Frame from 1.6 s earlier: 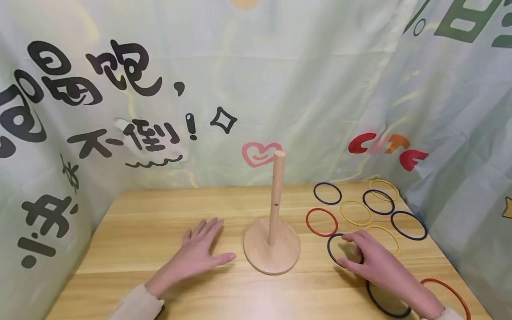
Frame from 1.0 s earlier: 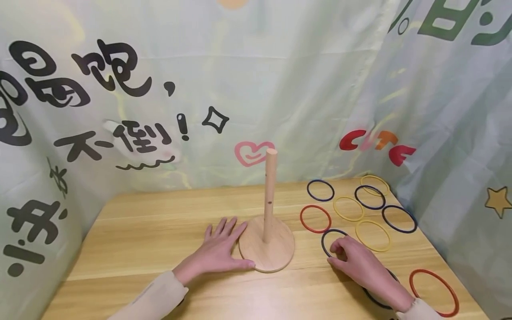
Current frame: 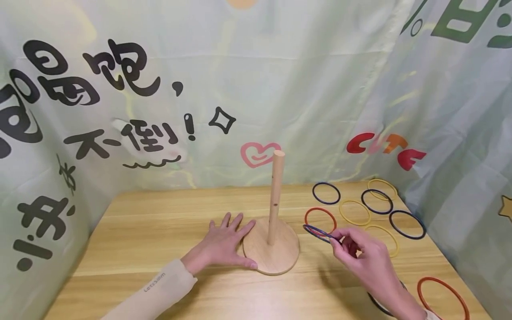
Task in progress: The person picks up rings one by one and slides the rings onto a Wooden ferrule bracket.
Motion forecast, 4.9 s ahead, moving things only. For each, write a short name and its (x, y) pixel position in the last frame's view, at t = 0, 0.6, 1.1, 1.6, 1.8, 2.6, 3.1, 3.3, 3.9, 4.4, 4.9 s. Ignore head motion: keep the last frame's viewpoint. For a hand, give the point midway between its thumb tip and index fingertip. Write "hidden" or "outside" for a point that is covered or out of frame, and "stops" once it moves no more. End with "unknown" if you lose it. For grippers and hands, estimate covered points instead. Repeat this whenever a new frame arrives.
blue plastic ring: (322, 235) (315, 199) (286, 164) (277, 194) (273, 212) (271, 242) stops
red plastic ring: (320, 221) (320, 221) (320, 221) (320, 221) (320, 221) (320, 221) (320, 221) (319, 221) (314, 223) (313, 239) (301, 238)
right hand: (337, 243) (344, 191) (312, 158) (298, 191) (294, 209) (289, 237) (312, 231) (317, 233) (318, 235) (320, 233) (321, 225)

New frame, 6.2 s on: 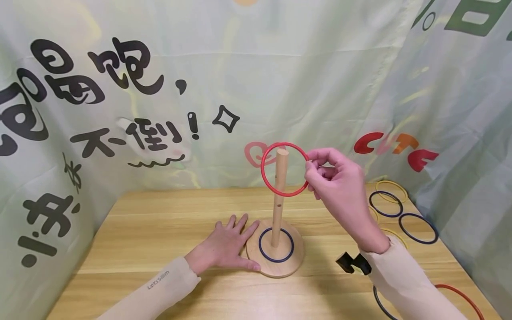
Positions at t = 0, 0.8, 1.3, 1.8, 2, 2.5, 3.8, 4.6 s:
red plastic ring: (286, 169) (276, 217) (275, 237) (275, 244) stops
blue plastic ring: (397, 300) (397, 300) (397, 300) (397, 300) (397, 300) (397, 300) (382, 278) (330, 251)
right hand: (310, 164) (297, 214) (293, 235) (293, 239) (302, 240) (361, 258) (371, 279) (352, 242)

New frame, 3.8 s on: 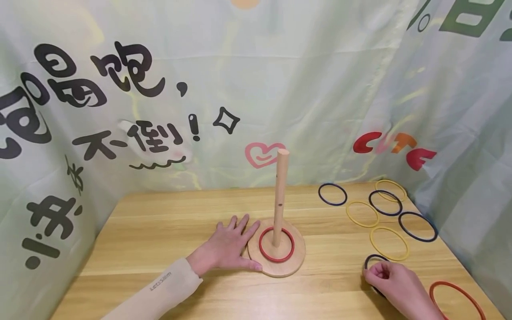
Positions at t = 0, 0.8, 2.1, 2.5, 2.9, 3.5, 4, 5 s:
blue plastic ring: (382, 276) (331, 249) (282, 163) (279, 182) (277, 206) (277, 236) (277, 243) (278, 243)
right hand: (372, 277) (353, 240) (311, 158) (302, 179) (299, 203) (295, 229) (294, 237) (344, 216)

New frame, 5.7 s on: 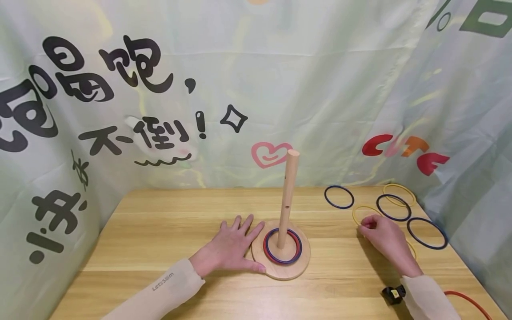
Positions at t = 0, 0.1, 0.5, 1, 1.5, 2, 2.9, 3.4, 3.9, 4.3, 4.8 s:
yellow plastic ring: (368, 219) (368, 219) (359, 222) (340, 227) (334, 245) (315, 245) (305, 178) (297, 180) (292, 205) (289, 226) (284, 240)
right hand: (367, 227) (366, 227) (358, 231) (344, 236) (340, 236) (333, 230) (332, 169) (321, 173) (312, 200) (309, 218) (303, 232)

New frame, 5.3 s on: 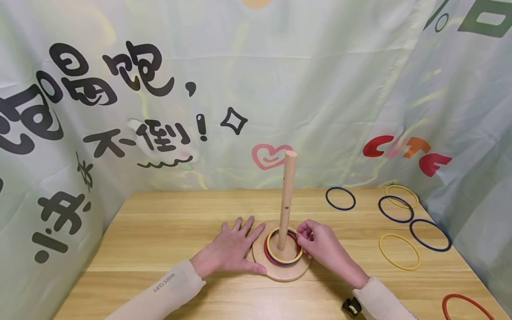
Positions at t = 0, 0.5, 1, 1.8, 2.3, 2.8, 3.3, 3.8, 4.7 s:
blue plastic ring: (341, 198) (341, 198) (341, 198) (340, 197) (340, 197) (332, 200) (327, 208) (320, 218) (308, 175)
right hand: (302, 237) (308, 232) (327, 211) (339, 205) (337, 207) (334, 204) (330, 206) (335, 204) (334, 165)

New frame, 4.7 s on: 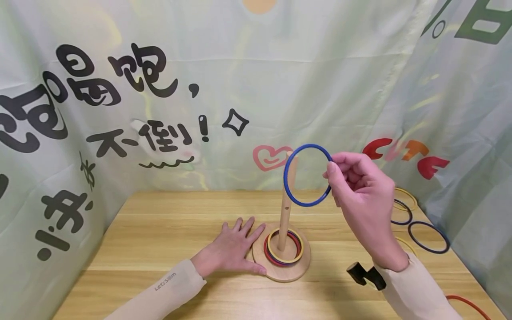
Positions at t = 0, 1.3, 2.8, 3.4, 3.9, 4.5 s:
blue plastic ring: (309, 175) (286, 210) (285, 246) stops
right hand: (334, 166) (305, 203) (305, 238) (348, 236) (385, 244) (392, 258)

